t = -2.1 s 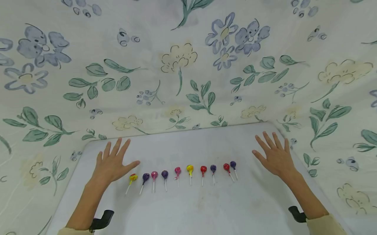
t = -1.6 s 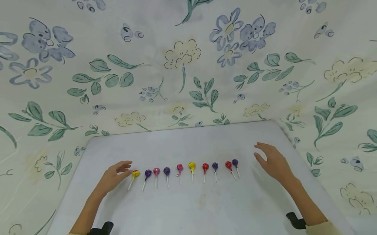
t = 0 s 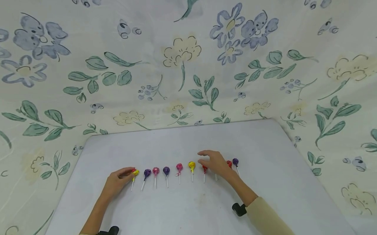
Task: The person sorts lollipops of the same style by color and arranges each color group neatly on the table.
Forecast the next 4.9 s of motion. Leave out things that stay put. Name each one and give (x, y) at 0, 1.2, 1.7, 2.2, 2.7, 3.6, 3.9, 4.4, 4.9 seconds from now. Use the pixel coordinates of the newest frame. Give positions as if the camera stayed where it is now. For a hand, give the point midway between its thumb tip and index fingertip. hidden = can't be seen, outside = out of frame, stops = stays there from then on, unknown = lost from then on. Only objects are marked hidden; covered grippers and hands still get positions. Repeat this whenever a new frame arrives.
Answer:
yellow lollipop with red marking: (135, 174) (135, 166) (136, 156) stops
yellow lollipop: (192, 168) (191, 166) (191, 166) (190, 161) (179, 149) (151, 150) (147, 152) (144, 156) (142, 156)
left hand: (127, 171) (127, 162) (126, 153) stops
right hand: (188, 157) (181, 163) (181, 163) (180, 158) (170, 146) (142, 147) (139, 149) (136, 153) (135, 153)

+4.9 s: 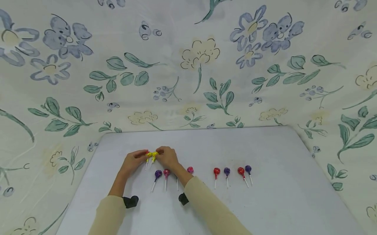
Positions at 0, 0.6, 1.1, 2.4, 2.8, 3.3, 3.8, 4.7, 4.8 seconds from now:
purple lollipop: (158, 176) (158, 176) (158, 176) (158, 176) (158, 176) (158, 174) (143, 176) stops
purple lollipop: (177, 174) (177, 174) (177, 174) (177, 174) (177, 174) (176, 174) (176, 173) (175, 170) (170, 169)
left hand: (139, 153) (140, 153) (140, 152) (140, 158) (148, 169) (150, 170) (136, 172) stops
right hand: (147, 153) (151, 152) (159, 151) (171, 164) (168, 168) (167, 170) (166, 171) (164, 168) (161, 167)

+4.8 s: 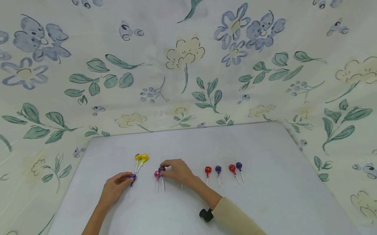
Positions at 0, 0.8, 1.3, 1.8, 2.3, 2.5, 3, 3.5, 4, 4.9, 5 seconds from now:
purple lollipop: (161, 171) (142, 177) stops
left hand: (125, 174) (124, 174) (124, 174) (124, 174) (123, 173) (123, 173) (123, 173) (123, 173) (128, 167) (151, 172) (151, 172)
right hand: (151, 169) (133, 175) (131, 175) (131, 175) (131, 174) (131, 171) (147, 165) (163, 165) (170, 169) stops

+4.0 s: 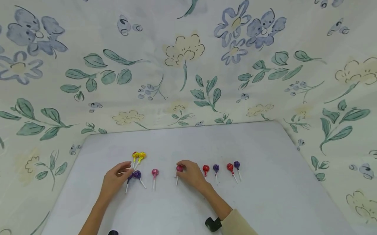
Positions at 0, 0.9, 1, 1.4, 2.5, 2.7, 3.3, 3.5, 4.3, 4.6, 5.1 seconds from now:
pink lollipop: (155, 174) (155, 173) (155, 172) (148, 180) (128, 201) stops
pink lollipop: (180, 170) (179, 171) (179, 171) (179, 170) (179, 172) (175, 175) (145, 199) (139, 201) (136, 201) stops
left hand: (125, 165) (148, 170) (148, 170) (140, 177) (121, 198) stops
right hand: (168, 167) (168, 168) (168, 168) (168, 168) (168, 169) (164, 172) (135, 196) (129, 197) (126, 197) stops

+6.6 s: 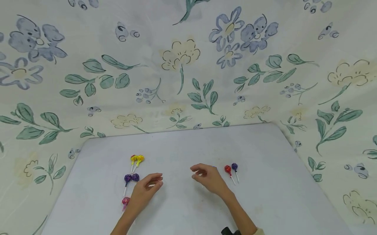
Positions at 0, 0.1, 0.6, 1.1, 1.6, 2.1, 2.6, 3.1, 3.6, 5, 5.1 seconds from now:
red lollipop: (204, 172) (204, 172) (204, 172) (204, 172) (204, 171) (202, 171) (172, 160) (159, 156) stops
red lollipop: (228, 170) (228, 170) (228, 170) (228, 170) (227, 169) (227, 169) (227, 169) (227, 169) (227, 168) (167, 156) (166, 156)
left hand: (154, 177) (160, 176) (178, 170) (191, 166) (196, 167) (193, 168) (164, 157) (150, 152) stops
right hand: (182, 172) (188, 169) (210, 164) (218, 164) (217, 167) (218, 167) (217, 167) (217, 167) (216, 167) (158, 153) (157, 153)

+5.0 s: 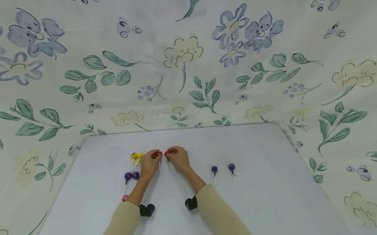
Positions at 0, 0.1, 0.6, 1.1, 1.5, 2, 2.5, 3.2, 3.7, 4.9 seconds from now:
purple lollipop: (214, 170) (214, 170) (214, 170) (214, 170) (214, 170) (214, 170) (214, 170) (215, 170) (213, 170) (158, 171)
left hand: (151, 152) (151, 152) (151, 152) (151, 151) (150, 150) (160, 153) (187, 162) (204, 165) (205, 168) (149, 167)
right hand: (158, 152) (157, 152) (157, 151) (157, 151) (158, 150) (176, 150) (206, 155) (221, 165) stops

